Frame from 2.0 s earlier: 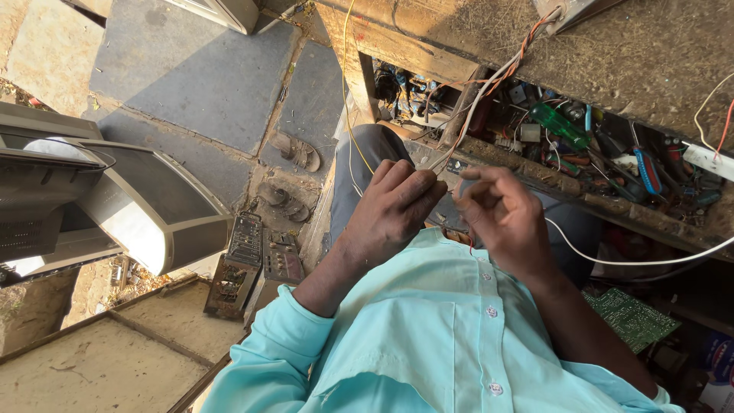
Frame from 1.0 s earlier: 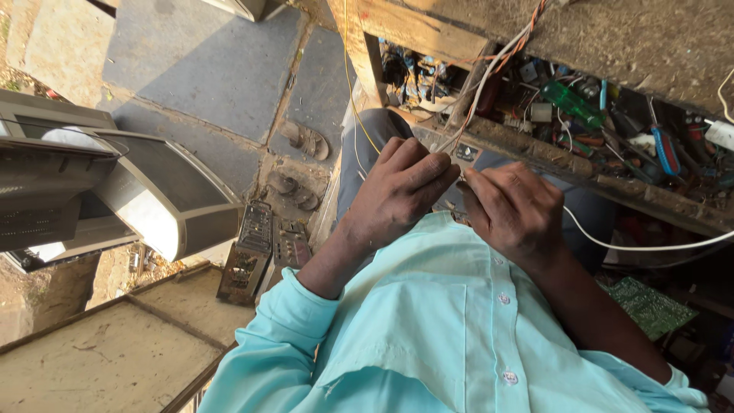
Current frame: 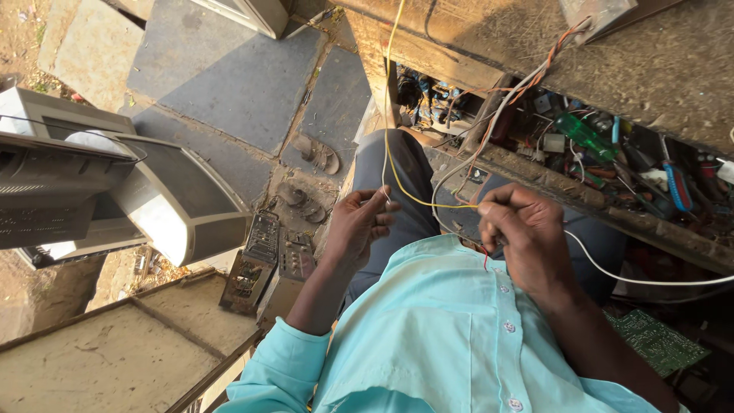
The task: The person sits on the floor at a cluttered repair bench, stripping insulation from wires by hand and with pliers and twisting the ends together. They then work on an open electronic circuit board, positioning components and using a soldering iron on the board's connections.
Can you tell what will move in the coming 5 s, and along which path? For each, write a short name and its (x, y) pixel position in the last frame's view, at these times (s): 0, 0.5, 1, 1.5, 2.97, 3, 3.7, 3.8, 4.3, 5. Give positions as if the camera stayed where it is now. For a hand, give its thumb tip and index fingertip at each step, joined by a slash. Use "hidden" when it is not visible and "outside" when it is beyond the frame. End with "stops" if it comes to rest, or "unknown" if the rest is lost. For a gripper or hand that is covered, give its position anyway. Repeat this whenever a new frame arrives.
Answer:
yellow and white wire pair: (387, 132) (375, 111) (398, 104) (433, 127) (420, 92) (420, 92) (424, 96) stops
orange and white twisted wire: (487, 115) (486, 114) (484, 95) (487, 110) (506, 115) stops
left hand: (381, 191)/(384, 196) (287, 154)/(290, 150) (280, 165)/(287, 161) (343, 207)/(351, 197) (473, 196)/(476, 178) (473, 196)/(476, 179) (473, 212)/(487, 189) (472, 215)/(488, 192) (470, 211)/(485, 189) (469, 215)/(493, 191)
right hand: (486, 209)/(483, 212) (471, 202)/(471, 196) (453, 161)/(451, 132) (448, 175)/(445, 157) (482, 193)/(486, 169) (483, 194)/(488, 169) (495, 192)/(491, 200) (499, 192)/(494, 200) (499, 198)/(504, 191) (506, 205)/(496, 207)

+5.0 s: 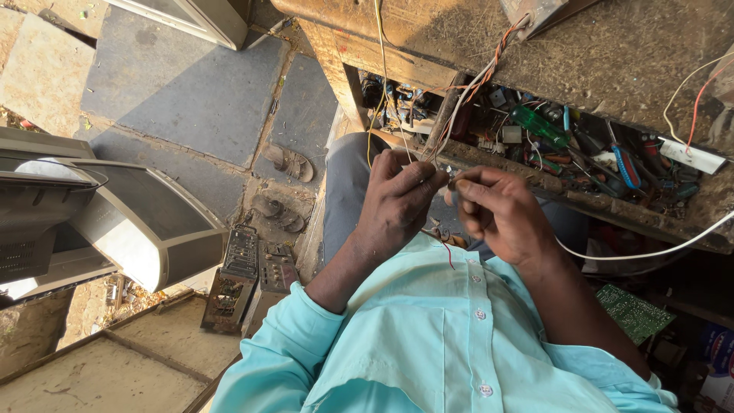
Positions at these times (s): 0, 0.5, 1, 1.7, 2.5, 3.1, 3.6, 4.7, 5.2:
yellow and white wire pair: (385, 87) (389, 88) (387, 89) (386, 91) (299, 58) (363, 80) stops
orange and white twisted wire: (459, 106) (460, 107) (458, 108) (458, 109) (430, 101) (448, 122) stops
open metal circuit board unit: (545, 9) (545, 9) (545, 9) (545, 9) (545, 9) (545, 9) (545, 9) (545, 9) (581, 34)
left hand: (431, 197)/(449, 173) (435, 202)/(451, 177) (434, 201)/(448, 176) (433, 202)/(447, 176) (343, 137)/(340, 123) (349, 153)/(339, 140) (406, 120)/(405, 111) (422, 115)/(422, 82) (566, 58)/(582, 36)
right hand: (464, 186)/(455, 189) (456, 188)/(466, 177) (457, 190)/(465, 181) (457, 188)/(458, 182) (553, 157)/(560, 161) (537, 150)/(540, 153) (533, 149)/(535, 149) (550, 182)/(556, 174) (560, 196)/(565, 191)

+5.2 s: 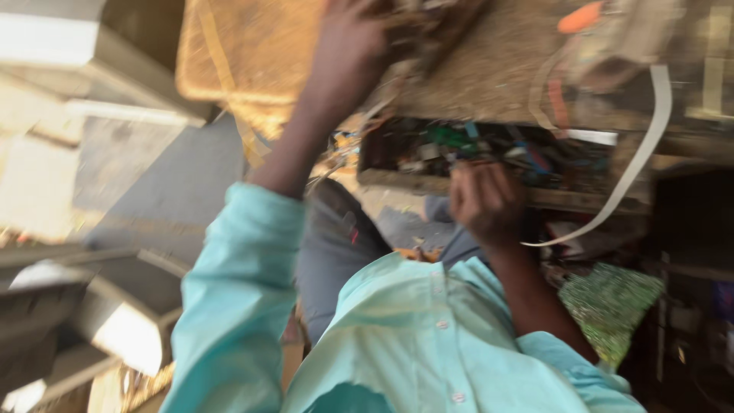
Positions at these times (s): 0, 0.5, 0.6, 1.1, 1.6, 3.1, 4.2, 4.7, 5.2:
open metal circuit board unit: (419, 25) (421, 6) (421, 3) outside stops
grey two-core cable: (324, 164) (324, 164) (324, 164) (370, 173) (410, 168) (405, 137) (422, 140) stops
thin red transformer wire: (559, 98) (559, 98) (559, 98) (559, 98) (559, 98) (532, 82) (546, 88) (556, 99) (548, 101)
left hand: (412, 49)/(417, 27) (425, 95)/(402, 67) (419, 152)/(405, 121) (401, 241)/(400, 229) (449, 226)/(466, 208) (480, 134)/(480, 130) (539, 130)/(551, 115) (529, 148)/(562, 124) (526, 148)/(560, 122)
right hand: (460, 171)/(463, 165) (460, 163)/(463, 159) (459, 162)/(463, 156) (459, 172)/(462, 162) (510, 180)/(514, 169) (537, 120)/(546, 112) (563, 142)/(571, 128) (571, 141)/(581, 127) (563, 142)/(573, 135)

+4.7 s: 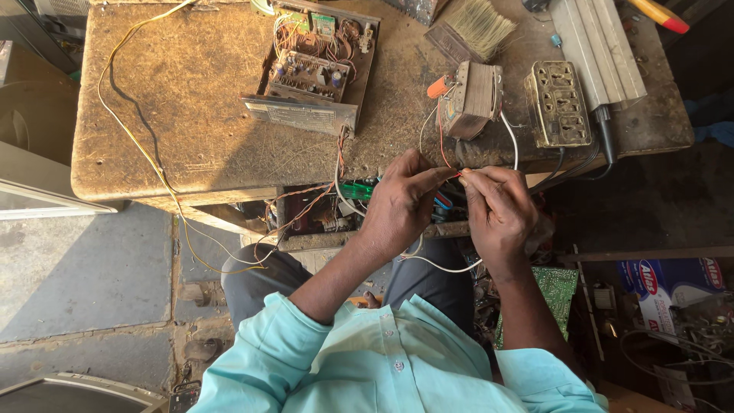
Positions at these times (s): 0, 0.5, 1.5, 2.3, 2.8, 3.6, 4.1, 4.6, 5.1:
thin red transformer wire: (443, 149) (438, 151) (432, 144) (430, 143) (423, 139) (422, 137) (430, 144) stops
thin white transformer wire: (422, 135) (422, 135) (422, 135) (422, 135) (422, 135) (422, 135) (429, 147) (434, 152) (435, 148)
left hand: (434, 190)/(453, 168) (432, 191)/(451, 166) (441, 182)/(447, 164) (435, 185)/(446, 164) (435, 177)/(439, 162) (426, 175)/(433, 159) (427, 195)/(423, 161) (423, 187)/(419, 180) (423, 189)/(405, 163)
right hand: (464, 179)/(467, 168) (459, 180)/(464, 174) (461, 176)/(459, 168) (451, 176)/(448, 179) (450, 172)/(454, 166) (443, 187)/(450, 168) (462, 172)/(462, 170) (469, 173)/(472, 166) (472, 160)/(480, 156)

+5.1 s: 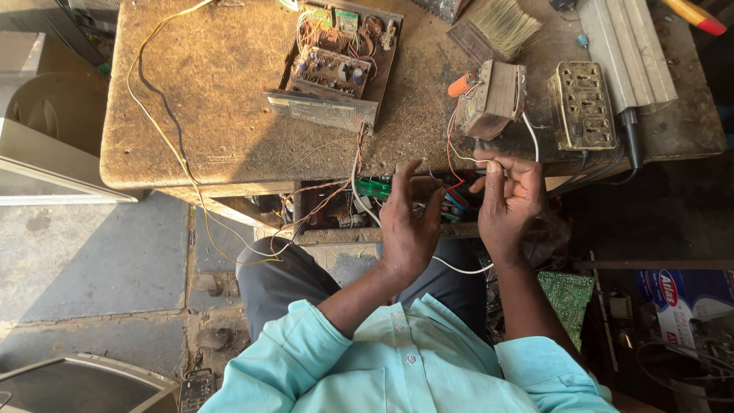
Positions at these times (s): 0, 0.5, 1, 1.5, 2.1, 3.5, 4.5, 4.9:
left hand: (440, 191)/(423, 164) (444, 178)/(444, 164) (453, 171)/(453, 163) (455, 174)/(457, 165) (460, 185)/(463, 163) (453, 200)/(465, 173) (458, 205)/(466, 177) (454, 213)/(465, 178)
right hand: (491, 164)/(499, 159) (470, 164)/(471, 155) (462, 172)/(472, 154) (463, 174)/(476, 155) (470, 182)/(474, 166) (478, 187)/(479, 179) (480, 192)/(483, 186) (477, 192)/(472, 193)

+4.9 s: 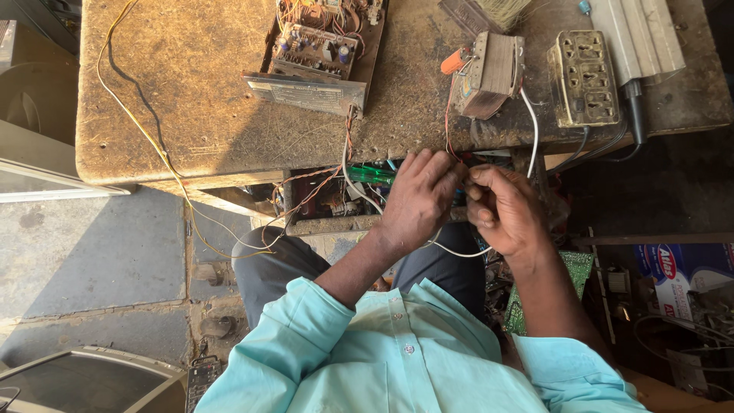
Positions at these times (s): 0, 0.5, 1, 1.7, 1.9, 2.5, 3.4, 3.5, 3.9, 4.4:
grey two-core cable: (357, 190) (356, 191) (357, 194) (368, 210) stops
thin white transformer wire: (448, 135) (448, 136) (446, 152) (445, 165) stops
white power cord: (533, 158) (533, 158) (533, 158) (516, 206) (517, 208) (580, 201) (587, 196) (584, 191) (600, 218) (593, 210)
dirty multi-socket power board: (585, 78) (585, 78) (585, 78) (585, 78) (585, 78) (585, 78) (585, 78) (585, 78) (585, 78) (666, 139)
left hand: (451, 200)/(461, 163) (446, 192)/(457, 161) (448, 194)/(452, 171) (416, 248)/(407, 216) (420, 264)/(412, 230) (485, 290)/(502, 262) (501, 284)/(519, 269) (493, 286)/(516, 275) (482, 325)/(502, 318) (465, 325)/(482, 319)
right hand: (473, 176)/(468, 177) (472, 178)/(472, 169) (502, 199)/(502, 195) (440, 263)/(451, 263) (443, 268)/(452, 267) (510, 283)/(514, 278) (518, 278)/(509, 260) (535, 257)/(532, 245) (552, 129)/(620, 112) (630, 173)/(677, 166)

